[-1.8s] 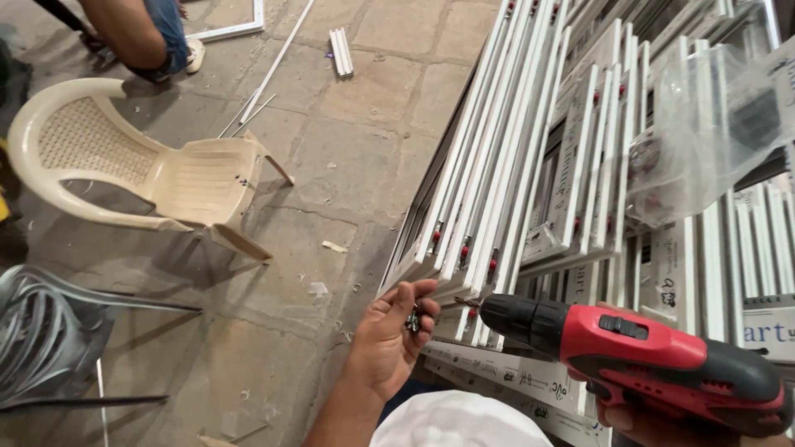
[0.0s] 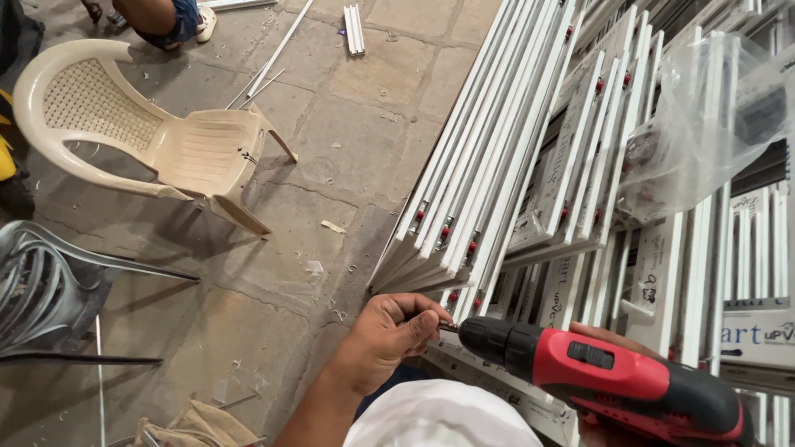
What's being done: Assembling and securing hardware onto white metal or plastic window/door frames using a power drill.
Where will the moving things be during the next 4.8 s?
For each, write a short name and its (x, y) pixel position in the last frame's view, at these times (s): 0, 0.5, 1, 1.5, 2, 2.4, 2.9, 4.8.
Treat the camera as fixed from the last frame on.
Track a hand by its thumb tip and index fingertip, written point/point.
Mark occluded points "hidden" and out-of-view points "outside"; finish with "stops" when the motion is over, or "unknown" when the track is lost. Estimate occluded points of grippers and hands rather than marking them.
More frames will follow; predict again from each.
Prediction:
red and black cordless drill: (611, 376) (627, 322) (587, 231) (580, 227) (554, 289) (566, 297) (556, 315) (651, 407)
left hand: (431, 314)/(443, 319) (431, 262)/(451, 269) (471, 276)/(462, 241) (477, 279)/(467, 234) (461, 326)/(458, 284) (461, 335)/(453, 314) (466, 337)/(437, 289) (405, 295)/(436, 297)
right hand: (578, 437)/(576, 387) (664, 331)/(656, 269) (579, 291)/(577, 242) (562, 281)/(564, 242) (534, 339)/(539, 291) (549, 348)/(534, 284) (568, 359)/(511, 272) (734, 388)/(694, 327)

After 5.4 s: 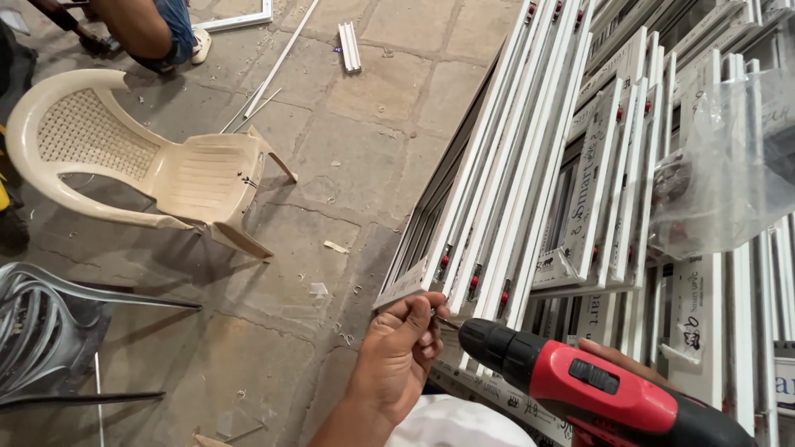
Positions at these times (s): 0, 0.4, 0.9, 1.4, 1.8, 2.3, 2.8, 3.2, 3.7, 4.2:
red and black cordless drill: (606, 395) (608, 391) (612, 364) (684, 315) (618, 305) (609, 313) (606, 287) (594, 287) (570, 304) (640, 328)
handful of small dark screws: hidden hidden hidden (428, 290) (448, 306) (449, 322) (443, 312) (436, 313) stops
left hand: (421, 301)/(441, 303) (428, 305)/(448, 313) (440, 254)/(466, 270) (469, 276)/(459, 275) (492, 313)/(468, 300) (496, 326)/(469, 314) (492, 327)/(463, 290) (488, 331)/(459, 292) (482, 332)/(456, 291) (482, 321)/(457, 284)
right hand: (610, 398)/(588, 349) (615, 409)/(599, 349) (656, 384)/(637, 320) (767, 382)/(743, 316) (594, 346)/(604, 324) (598, 360)/(591, 326) (598, 345)/(574, 301) (603, 344)/(549, 285) (609, 348)/(534, 273) (605, 376)/(608, 306)

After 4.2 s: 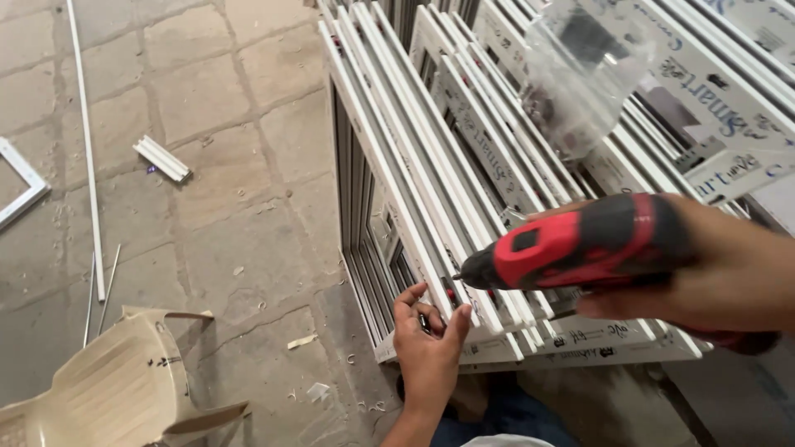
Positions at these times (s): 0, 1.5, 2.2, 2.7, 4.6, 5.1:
red and black cordless drill: (581, 246) (503, 259) (502, 256) (488, 256) hidden (329, 199)
handful of small dark screws: (425, 323) (415, 333) (416, 337) (414, 339) hidden hidden
left hand: (467, 308)/(428, 287) (458, 322)/(419, 294) (461, 326)/(418, 292) (459, 329)/(415, 294) (321, 309)/(332, 304) (278, 258)/(298, 254)
right hand: (579, 310)/(546, 240) (507, 323)/(491, 291) (516, 316)/(498, 281) (501, 319)/(479, 274) unknown

